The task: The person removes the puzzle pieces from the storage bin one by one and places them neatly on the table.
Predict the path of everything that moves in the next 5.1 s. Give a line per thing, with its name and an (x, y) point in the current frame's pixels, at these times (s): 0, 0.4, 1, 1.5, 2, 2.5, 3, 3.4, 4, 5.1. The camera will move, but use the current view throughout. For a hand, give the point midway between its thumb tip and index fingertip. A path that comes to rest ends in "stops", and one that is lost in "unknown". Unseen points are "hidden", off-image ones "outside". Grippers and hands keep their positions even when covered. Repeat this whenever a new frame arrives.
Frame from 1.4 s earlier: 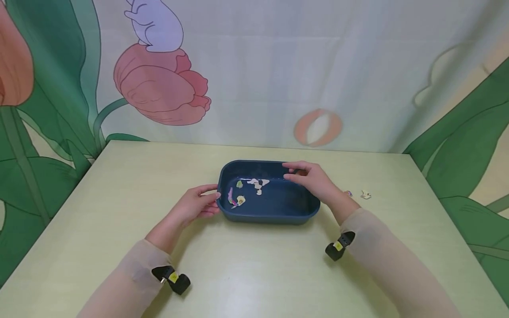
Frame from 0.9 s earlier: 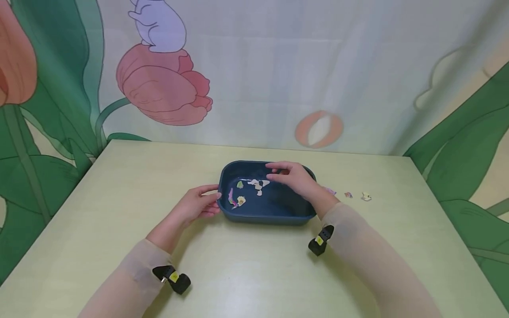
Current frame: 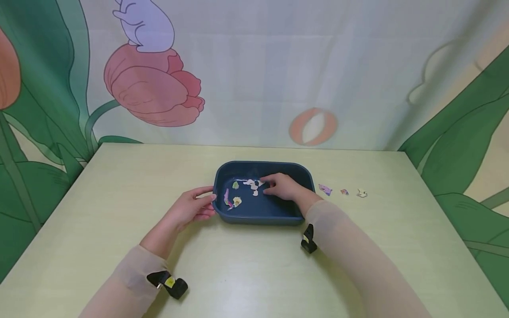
cone-shaped purple puzzle piece: (261, 184) (261, 191) (265, 199) (267, 199) (270, 199) (271, 200) (268, 194) (267, 194) (267, 196) (263, 198)
right hand: (261, 184) (263, 188) (262, 195) (263, 192) (263, 189) (267, 195) (267, 192) (266, 192) (267, 195) (263, 195)

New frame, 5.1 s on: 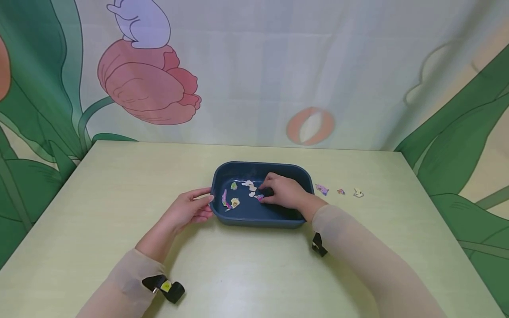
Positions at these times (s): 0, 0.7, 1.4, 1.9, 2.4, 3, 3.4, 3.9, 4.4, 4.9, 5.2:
cone-shaped purple puzzle piece: (259, 197) (255, 200) (255, 202) (257, 192) (278, 186) (295, 189) (306, 189) (318, 187) (340, 188) (355, 186) (360, 188)
right hand: (260, 194) (259, 198) (256, 199) (258, 190) (278, 185) (294, 187) (304, 188) (314, 186) (334, 187) (348, 185) (353, 187)

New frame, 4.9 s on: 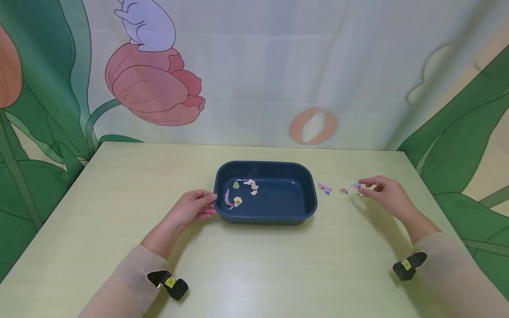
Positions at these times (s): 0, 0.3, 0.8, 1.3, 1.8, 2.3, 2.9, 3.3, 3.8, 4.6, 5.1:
cone-shaped purple puzzle piece: (357, 185) (363, 188) (370, 190) (376, 192) stops
right hand: (350, 185) (355, 186) (361, 187) (366, 190) (367, 191) (367, 191) (364, 180) (342, 173) (318, 170) (268, 169) (257, 185)

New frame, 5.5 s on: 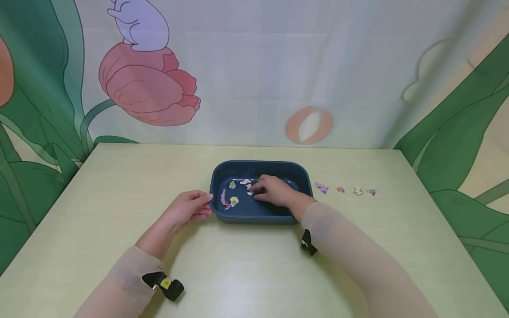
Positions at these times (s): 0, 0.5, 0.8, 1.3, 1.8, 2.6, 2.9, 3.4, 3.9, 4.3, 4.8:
pink and blue puzzle piece: (250, 187) (252, 192) (252, 193) (254, 195) (254, 196) (252, 188) (255, 187) (264, 188) (273, 188) (282, 187) (292, 186)
small pink puzzle piece: (250, 193) (251, 197) (247, 198) (241, 200) stops
right hand: (252, 192) (251, 193) (252, 193) (253, 190) (252, 194) (250, 189) (253, 188) (262, 189) (270, 188) (278, 187) (287, 186)

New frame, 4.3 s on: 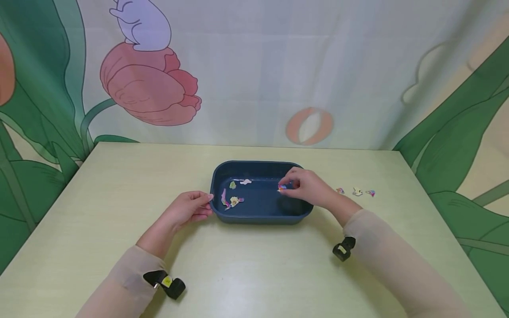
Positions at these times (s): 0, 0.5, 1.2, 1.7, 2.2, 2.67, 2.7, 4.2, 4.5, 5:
pink and blue puzzle piece: (282, 187) (292, 186) (317, 185) (331, 187) (346, 187) (359, 188) (360, 188) (386, 192) stops
right hand: (278, 187) (287, 187) (309, 185) (322, 186) (335, 186) (347, 187) (348, 187) (373, 188) (374, 189) (375, 180)

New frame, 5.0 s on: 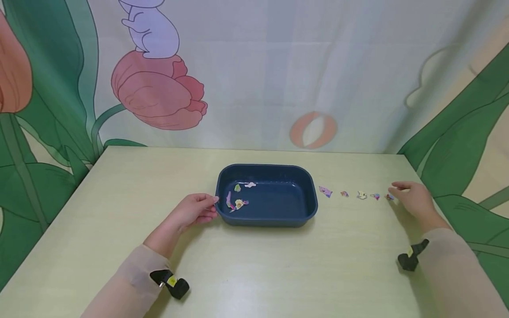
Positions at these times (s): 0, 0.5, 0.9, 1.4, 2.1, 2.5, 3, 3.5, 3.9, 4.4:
right hand: (379, 184) (361, 176) (339, 172) (306, 173) (264, 178) (246, 189) (248, 199) (248, 203) stops

